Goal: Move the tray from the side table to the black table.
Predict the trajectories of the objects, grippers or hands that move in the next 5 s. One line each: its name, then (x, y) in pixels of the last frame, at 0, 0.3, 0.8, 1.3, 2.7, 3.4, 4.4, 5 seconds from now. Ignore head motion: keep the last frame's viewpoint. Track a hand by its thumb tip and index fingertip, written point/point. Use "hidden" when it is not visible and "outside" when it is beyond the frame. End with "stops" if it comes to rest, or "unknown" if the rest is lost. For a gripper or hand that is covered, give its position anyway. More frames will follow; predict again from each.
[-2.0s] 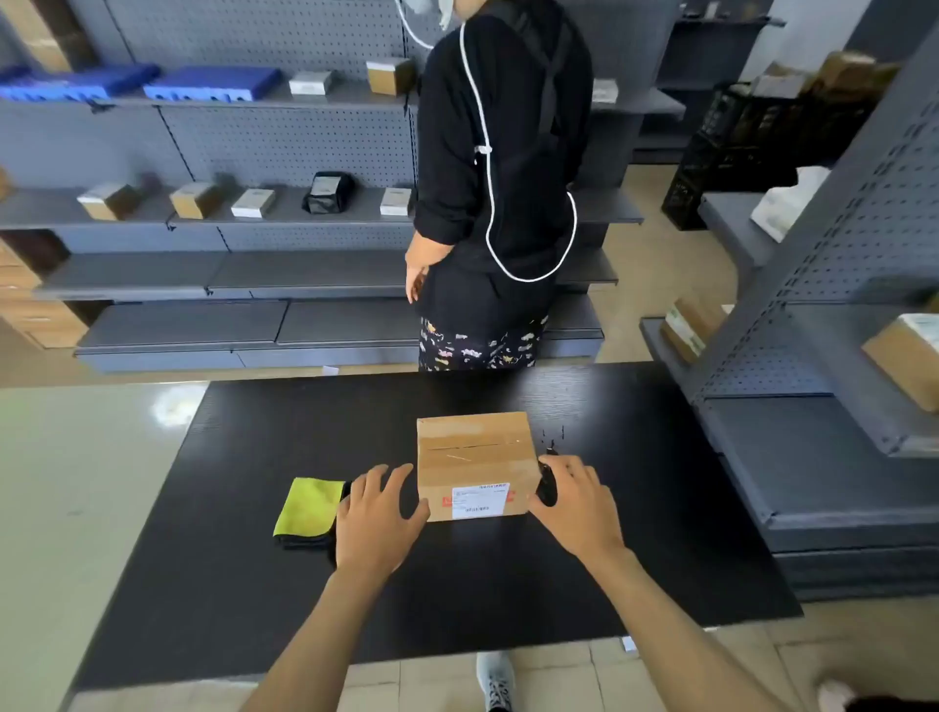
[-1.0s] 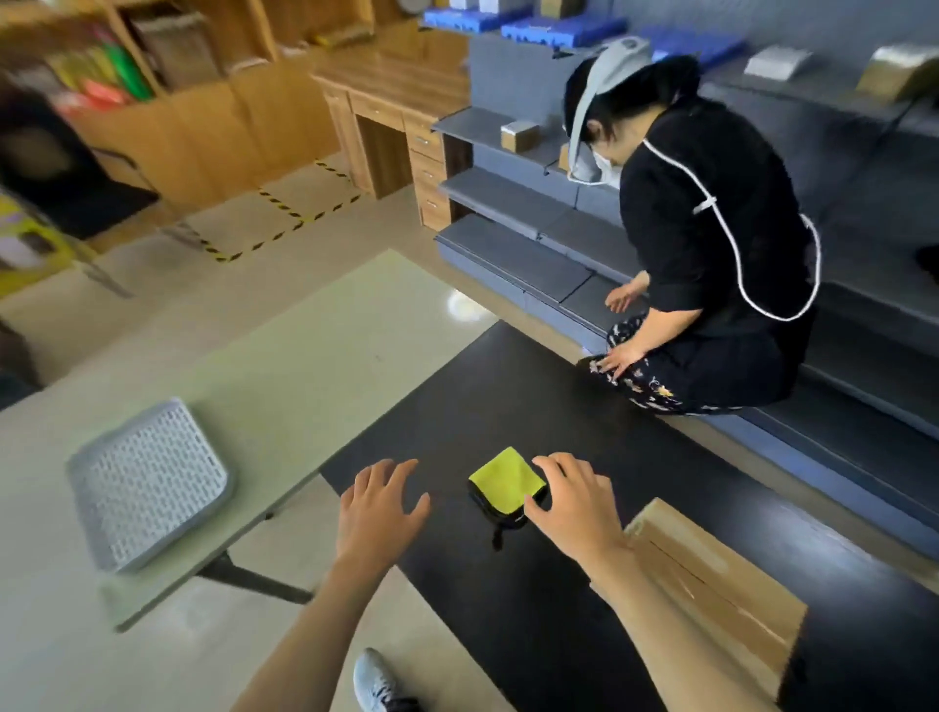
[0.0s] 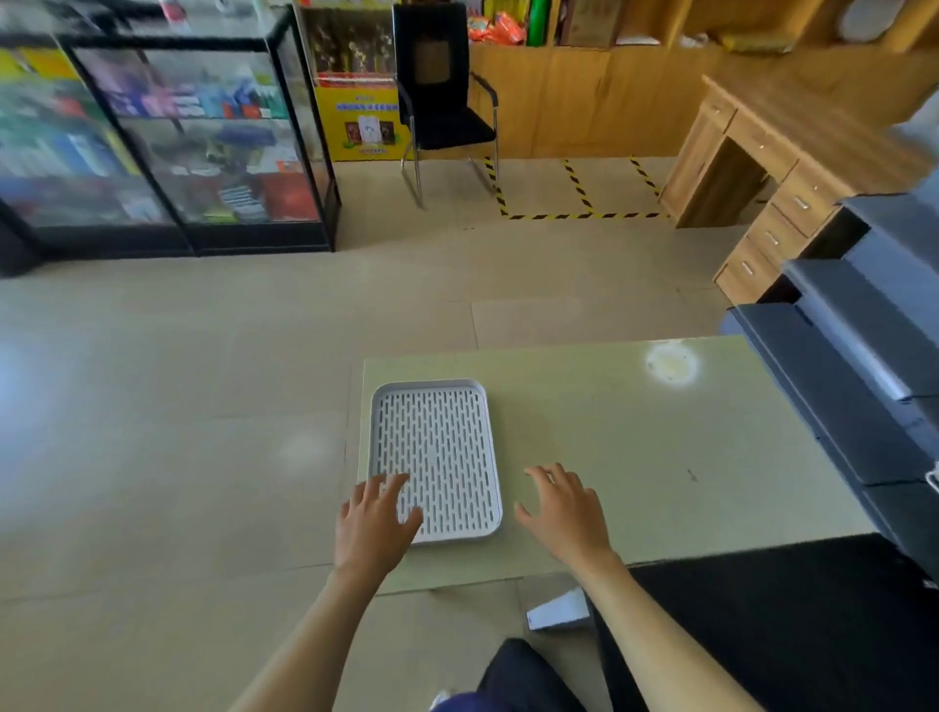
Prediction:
white slotted plastic tray: (434, 460) (434, 460) (434, 460) (441, 454) outside hidden hidden hidden
left hand: (418, 507)/(403, 473) (395, 481)/(379, 460) (409, 481)/(394, 469) (412, 452)/(397, 462) outside outside unknown
right hand: (516, 502)/(529, 471) (484, 465)/(493, 442) (472, 479)/(477, 465) (481, 452)/(481, 446) outside unknown

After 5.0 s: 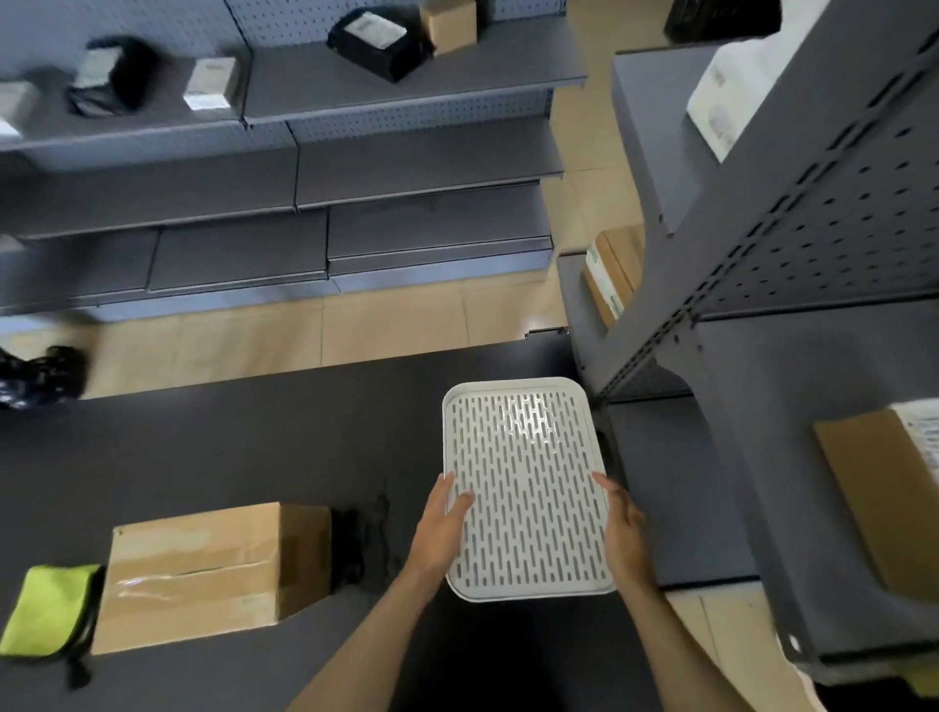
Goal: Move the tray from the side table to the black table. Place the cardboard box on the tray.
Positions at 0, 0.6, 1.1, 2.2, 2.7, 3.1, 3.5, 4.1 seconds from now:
taped cardboard box with white label: (213, 574) (213, 574) (213, 574) (210, 572) (183, 543) (285, 489) (441, 441) (528, 420)
left hand: (472, 488)/(458, 469) (488, 504)/(481, 486) (424, 559)/(419, 515) (125, 654)/(114, 580) (90, 626)/(71, 560) (202, 558)/(183, 490) (374, 499)/(352, 430) (491, 474)/(475, 419)
right hand: (608, 484)/(586, 473) (584, 492)/(578, 483) (518, 540)/(516, 502) (225, 628)/(232, 592) (183, 611)/(207, 552) (289, 550)/(336, 479) (483, 497)/(516, 435) (586, 449)/(611, 405)

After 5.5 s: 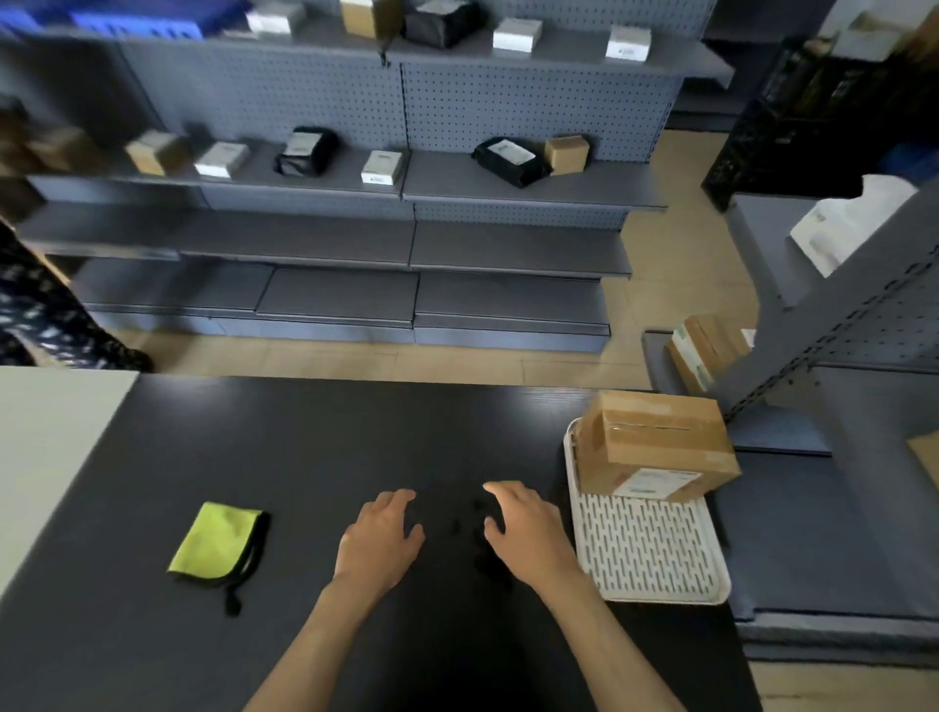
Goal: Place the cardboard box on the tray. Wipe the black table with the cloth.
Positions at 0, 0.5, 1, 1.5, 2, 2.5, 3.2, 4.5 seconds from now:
yellow cloth with black trim: (219, 542) (219, 542) (228, 539) (234, 544) (316, 526) (441, 531) (517, 484) (507, 533)
left hand: (418, 521)/(410, 488) (235, 576)/(231, 547) (197, 570)/(185, 544) (199, 567)/(211, 541) (291, 552)/(314, 516) (396, 576)/(418, 560) (412, 535)/(416, 499) (385, 552)/(415, 504)
right hand: (487, 512)/(486, 476) (315, 573)/(320, 539) (290, 573)/(300, 544) (303, 584)/(313, 561) (320, 523)/(323, 521) (448, 537)/(447, 531) (515, 507)/(504, 478) (506, 550)/(500, 543)

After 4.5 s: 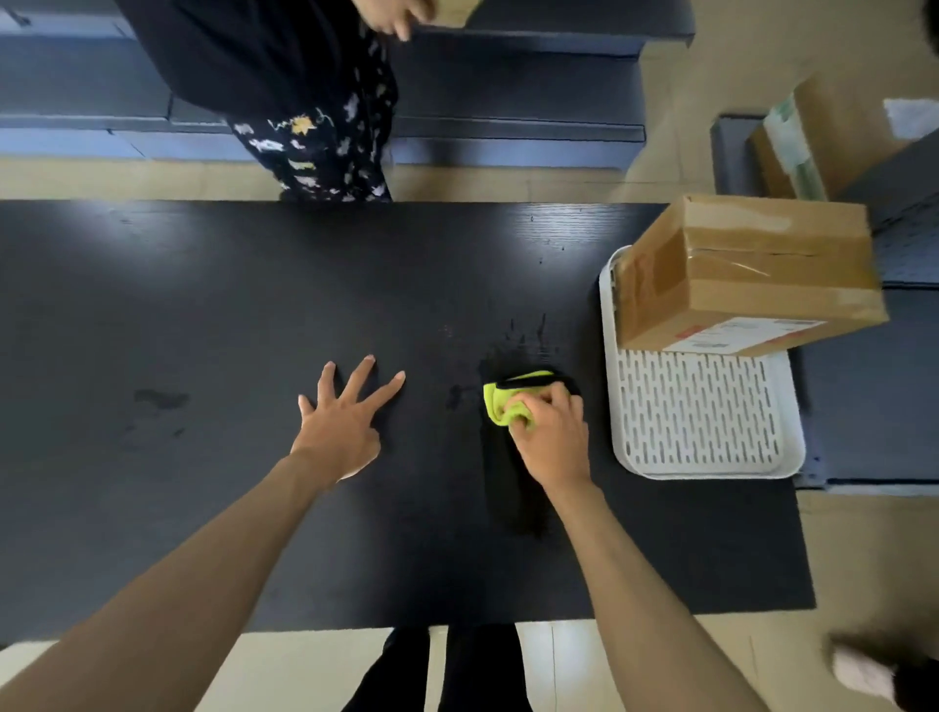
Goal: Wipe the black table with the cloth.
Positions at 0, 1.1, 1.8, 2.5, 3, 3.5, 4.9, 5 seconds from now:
yellow cloth with black trim: (521, 399) (456, 480) (445, 293) (422, 340) (385, 509) (387, 324) (305, 518) (310, 483)
left hand: (364, 432)/(399, 372) (363, 439)/(398, 375) (367, 435)/(396, 369) (365, 425)/(389, 372) (314, 455)/(332, 397) (308, 456)/(328, 387) (222, 462)/(248, 397) (227, 454)/(253, 387)
right hand: (521, 422)/(512, 413) (458, 506)/(454, 490) (446, 313)/(449, 298) (420, 361)/(425, 336) (391, 538)/(392, 519) (386, 347)/(391, 332) (315, 518)/(311, 511) (320, 484)/(317, 478)

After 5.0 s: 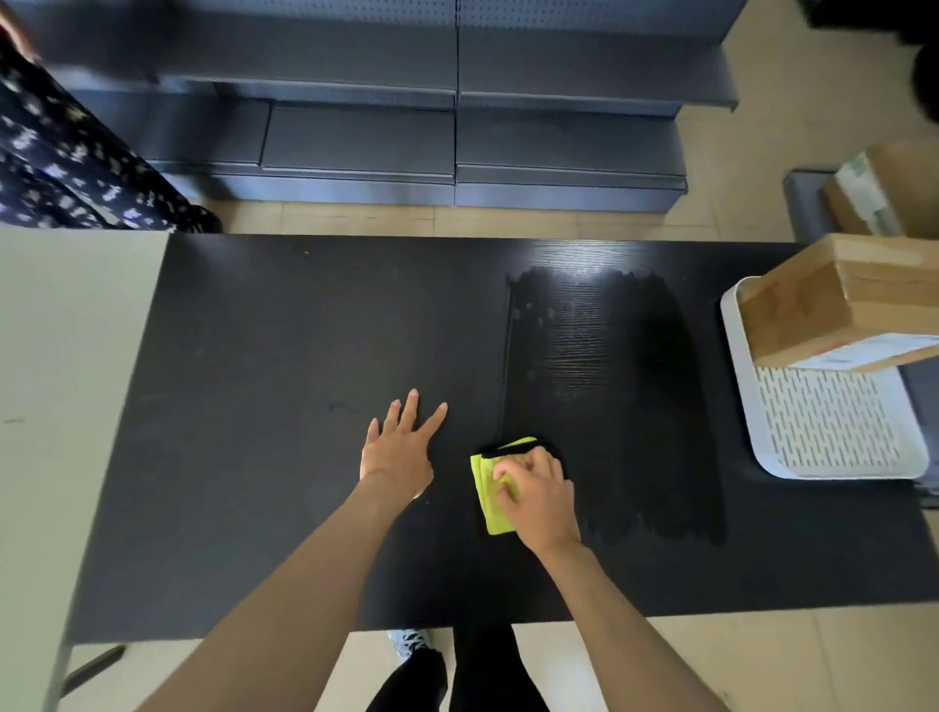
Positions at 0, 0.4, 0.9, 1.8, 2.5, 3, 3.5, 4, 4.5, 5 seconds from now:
yellow cloth with black trim: (505, 483) (498, 326) (488, 289) (476, 530) (601, 522) (704, 533) (677, 445) (521, 467) (417, 424) (531, 413)
left hand: (418, 458)/(439, 397) (412, 469)/(440, 394) (410, 472)/(441, 394) (379, 581)/(403, 511) (486, 577)/(500, 520) (577, 553)/(584, 499) (539, 527)/(540, 472) (427, 507)/(435, 452) (371, 480)/(375, 423) (434, 469)/(441, 413)
right hand: (502, 486)/(499, 481) (495, 331)/(494, 324) (483, 292)/(486, 287) (467, 552)/(469, 526) (578, 547)/(590, 504) (714, 560)/(704, 518) (658, 457)/(676, 415) (504, 481)/(520, 436) (398, 438)/(419, 396) (526, 421)/(536, 382)

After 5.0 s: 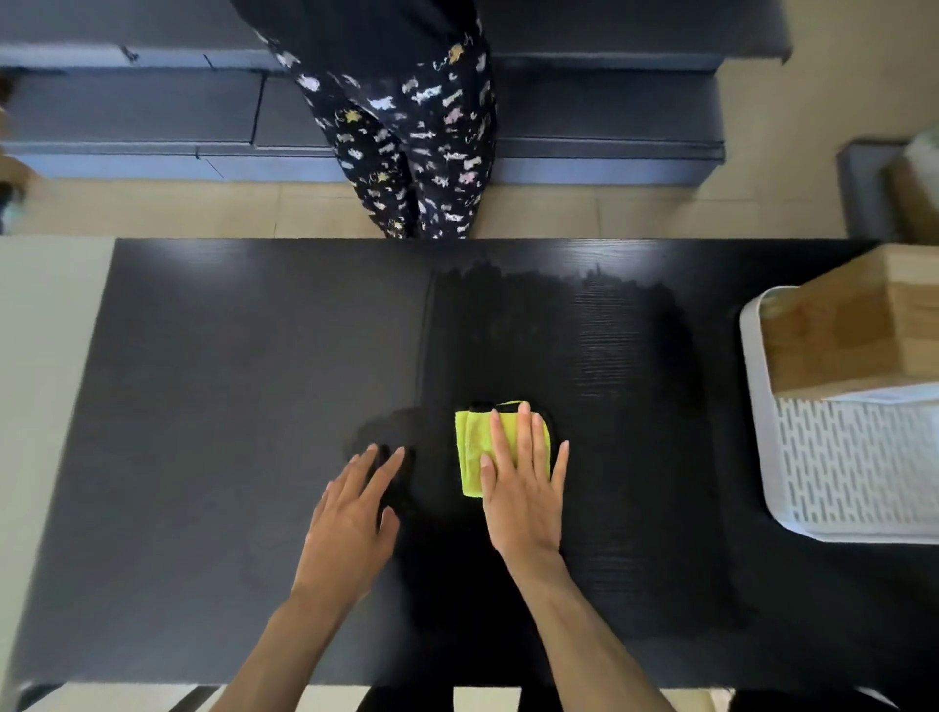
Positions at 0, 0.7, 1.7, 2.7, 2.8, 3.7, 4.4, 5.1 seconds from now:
yellow cloth with black trim: (499, 448) (697, 465) (583, 398) (382, 380) (415, 380) (691, 375) (622, 303) (383, 332)
left hand: (383, 514)/(392, 451) (543, 500)/(564, 441) (414, 503)/(420, 441) (300, 479)/(302, 416) (317, 474)/(322, 411) (512, 435)/(524, 373) (494, 444)/(503, 374) (338, 471)/(331, 403)
right hand: (493, 457)/(506, 413) (692, 476)/(712, 433) (559, 408)/(581, 365) (356, 387)/(377, 344) (391, 384)/(412, 343) (672, 377)/(691, 336) (596, 306)/(614, 268) (358, 345)/(371, 300)

